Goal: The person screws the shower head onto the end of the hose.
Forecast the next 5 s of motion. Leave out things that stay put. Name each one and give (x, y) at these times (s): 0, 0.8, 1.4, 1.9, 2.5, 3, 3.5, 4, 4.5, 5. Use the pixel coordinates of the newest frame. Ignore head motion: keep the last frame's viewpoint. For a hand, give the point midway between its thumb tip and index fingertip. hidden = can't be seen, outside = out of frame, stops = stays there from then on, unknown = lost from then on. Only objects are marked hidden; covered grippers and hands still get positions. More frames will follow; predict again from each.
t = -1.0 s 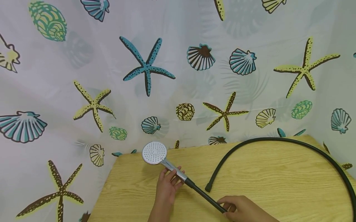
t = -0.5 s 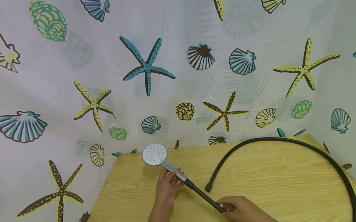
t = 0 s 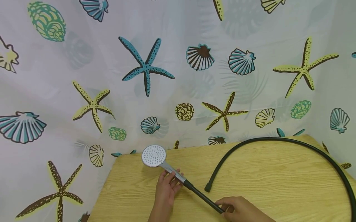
chrome shower head: (161, 162) (162, 163) (162, 164) (163, 165) (164, 167) stops
left hand: (164, 163) (164, 165) (165, 165) (166, 166) (167, 167) (168, 169) (169, 170) (169, 171) (166, 169) (175, 171)

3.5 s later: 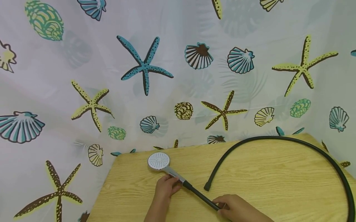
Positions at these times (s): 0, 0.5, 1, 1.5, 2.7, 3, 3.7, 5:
chrome shower head: (165, 167) (166, 167) (166, 166) (166, 165) (165, 164) (165, 163) (163, 164) (158, 163)
left hand: (168, 169) (168, 170) (166, 168) (175, 170) (181, 181) (180, 180) (179, 179) (175, 176)

